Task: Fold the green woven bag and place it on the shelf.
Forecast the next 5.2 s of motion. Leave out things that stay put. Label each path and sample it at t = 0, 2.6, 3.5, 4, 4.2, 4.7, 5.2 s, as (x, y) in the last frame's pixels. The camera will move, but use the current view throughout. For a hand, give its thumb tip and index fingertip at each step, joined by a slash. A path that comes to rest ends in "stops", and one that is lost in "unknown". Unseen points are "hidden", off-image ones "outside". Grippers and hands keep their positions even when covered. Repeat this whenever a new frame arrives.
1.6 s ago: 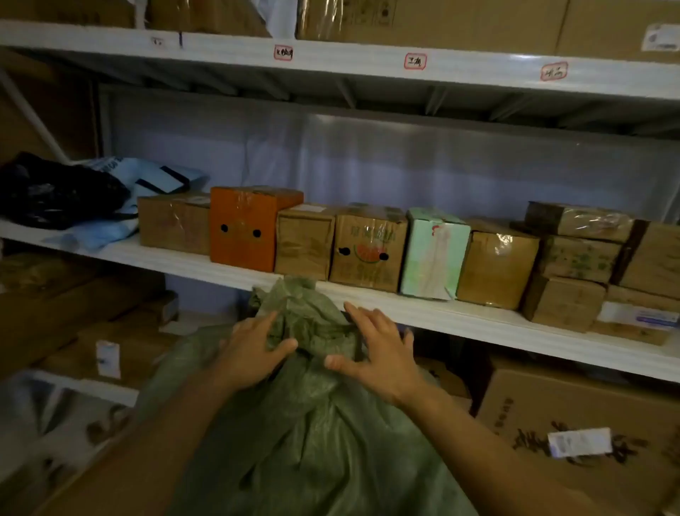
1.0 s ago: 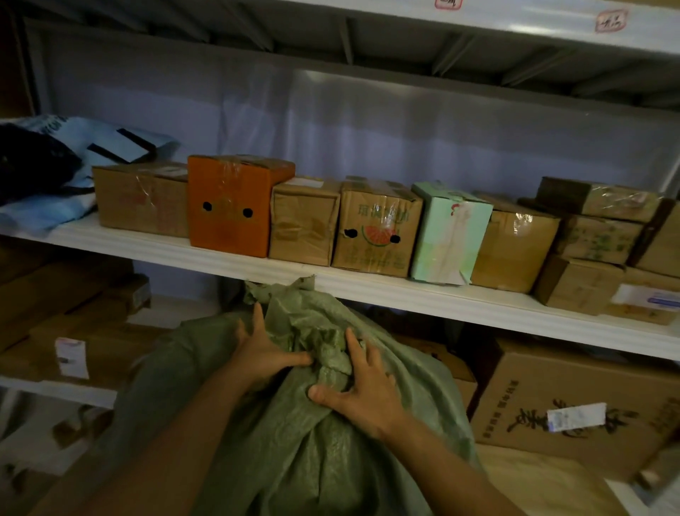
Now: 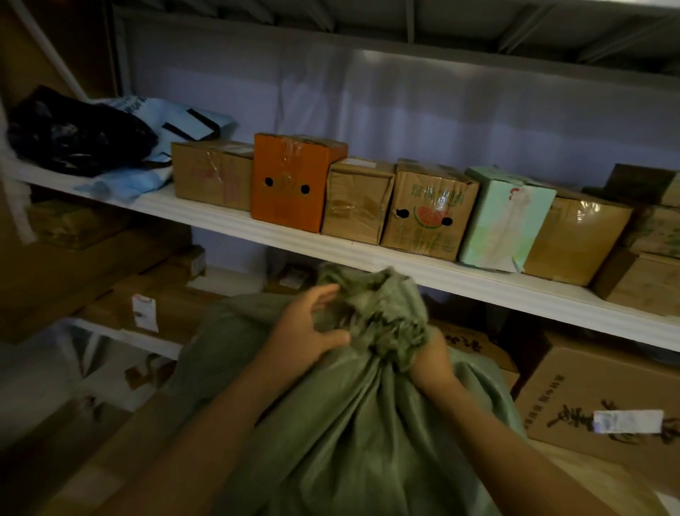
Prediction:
green woven bag: (345, 415) (366, 439) (364, 456) (450, 439) (433, 453) (465, 450) (514, 459)
left hand: (351, 338)/(343, 287) (526, 451)/(528, 444) (335, 416)/(320, 392) (406, 294)/(392, 284) (406, 360)/(391, 349) (408, 323)/(402, 320) (494, 354)/(499, 332)
right hand: (392, 334)/(391, 335) (516, 396)/(511, 392) (451, 406)/(444, 377) (538, 300)/(522, 302) (518, 376)/(501, 375) (518, 322)/(503, 327) (528, 339)/(541, 287)

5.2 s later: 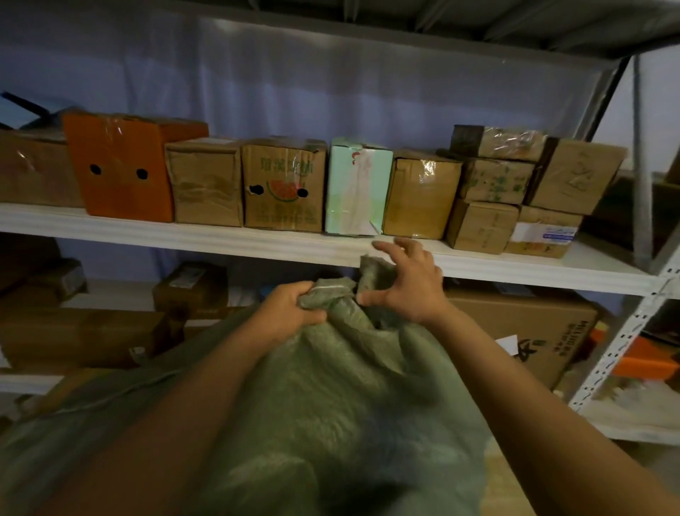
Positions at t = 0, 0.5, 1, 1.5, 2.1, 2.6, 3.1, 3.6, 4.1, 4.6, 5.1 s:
green woven bag: (335, 410) (340, 366) (326, 364) (314, 356) (286, 364) (286, 359) (274, 370) (282, 374) (280, 387) (295, 398) (330, 395)
left hand: (327, 314)/(334, 292) (282, 237)/(282, 243) (274, 184)/(275, 200) (302, 196)/(301, 203) (211, 264)/(206, 271) (219, 200)/(217, 203) (220, 182)/(221, 191) (260, 206)/(261, 209) (158, 363)/(149, 349) (222, 267)/(221, 277) (272, 255)/(280, 267)
right hand: (356, 294)/(370, 243) (443, 214)/(430, 210) (371, 250)/(371, 227) (340, 189)/(336, 195) (335, 211)/(339, 199) (361, 203)/(369, 195) (347, 211)/(355, 201) (304, 223)/(300, 220) (296, 268)/(301, 252) (321, 265)/(316, 257) (343, 265)/(334, 264)

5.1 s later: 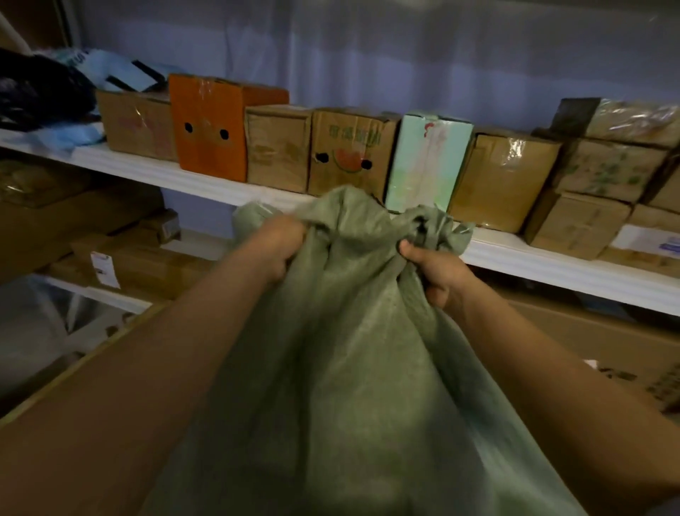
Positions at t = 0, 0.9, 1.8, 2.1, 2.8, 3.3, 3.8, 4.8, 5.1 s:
green woven bag: (356, 367) (344, 347) (361, 364) (378, 391) (350, 390) (372, 381) (364, 367) (341, 334) (347, 343)
left hand: (321, 219)/(326, 232) (316, 241)/(272, 222) (378, 224)/(377, 241) (423, 274)/(393, 242) (335, 215)/(329, 215) (322, 207)/(318, 204) (322, 182)/(316, 182) (304, 126)/(313, 120) (305, 165)/(303, 158)
right hand: (392, 241)/(384, 239) (389, 217)/(391, 203) (369, 226)/(364, 212) (379, 212)/(357, 231) (408, 370)/(408, 335) (445, 257)/(434, 261) (452, 200)/(442, 203) (439, 233)/(427, 233) (368, 252)/(379, 224)

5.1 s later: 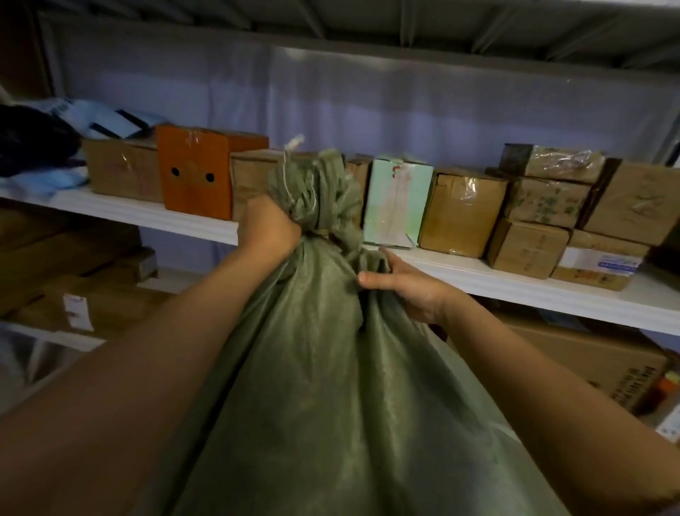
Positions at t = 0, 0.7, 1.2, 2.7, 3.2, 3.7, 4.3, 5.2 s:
green woven bag: (335, 367) (313, 354) (295, 337) (323, 282) (299, 267) (275, 172) (275, 253) (282, 302)
left hand: (291, 205)/(288, 199) (283, 322)/(271, 259) (202, 222)/(211, 227) (340, 331)/(308, 259) (249, 249)/(250, 246) (177, 117)/(176, 94) (238, 257)/(230, 229) (292, 240)/(288, 223)
right hand: (350, 280)/(358, 255) (324, 220)/(342, 211) (337, 196)/(341, 197) (357, 140)/(316, 152) (363, 147)/(324, 155) (358, 134)/(318, 135) (352, 215)/(347, 223) (314, 257)/(295, 245)

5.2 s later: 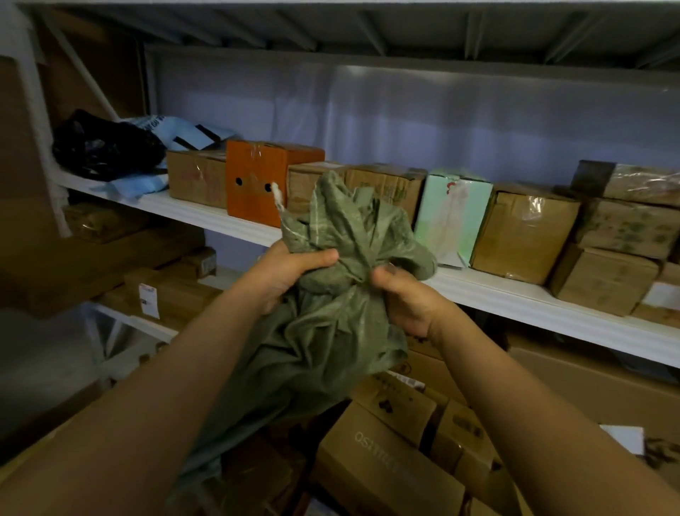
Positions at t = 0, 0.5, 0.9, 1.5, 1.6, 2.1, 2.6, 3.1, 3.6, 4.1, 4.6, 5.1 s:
green woven bag: (324, 314) (297, 307) (287, 296) (296, 268) (294, 263) (293, 191) (273, 244) (286, 262) (309, 277) (313, 202) (310, 225) (271, 189)
left hand: (338, 254)/(336, 236) (224, 242)/(197, 226) (249, 193)/(207, 184) (336, 353)/(263, 269) (345, 348)/(257, 275) (263, 248)/(207, 263) (213, 240)/(214, 236) (256, 225)/(276, 231) (320, 316)/(288, 263) (295, 284)/(277, 279) (279, 262)/(296, 263) (218, 270)/(264, 268)
right hand: (358, 273)/(342, 258) (416, 234)/(416, 244) (360, 204)/(348, 211) (389, 182)/(354, 196) (392, 180)/(340, 184) (397, 152)/(344, 140) (365, 261)/(356, 269) (269, 314)/(326, 228) (359, 245)/(359, 245) (340, 202)/(304, 209) (306, 240)/(293, 262) (285, 213)/(267, 216)

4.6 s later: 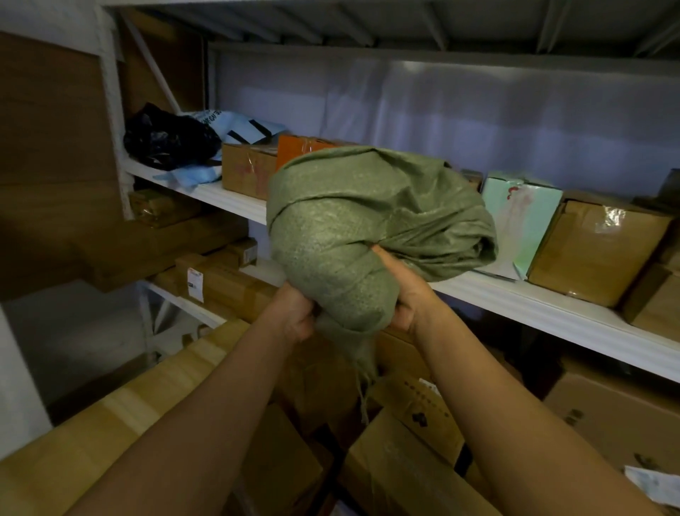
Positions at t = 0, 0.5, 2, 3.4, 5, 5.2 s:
green woven bag: (361, 223) (325, 184) (393, 201) (359, 245) (197, 315) (192, 320)
left hand: (327, 258)/(344, 261) (267, 262)/(310, 263) (327, 301)/(333, 319) (323, 216)/(319, 218) (178, 325)/(188, 332) unknown
right hand: (356, 238)/(340, 260) (338, 209)/(320, 211) (384, 227)/(386, 229) (368, 250)/(373, 231) (217, 300)/(227, 285) (203, 320)/(216, 293)

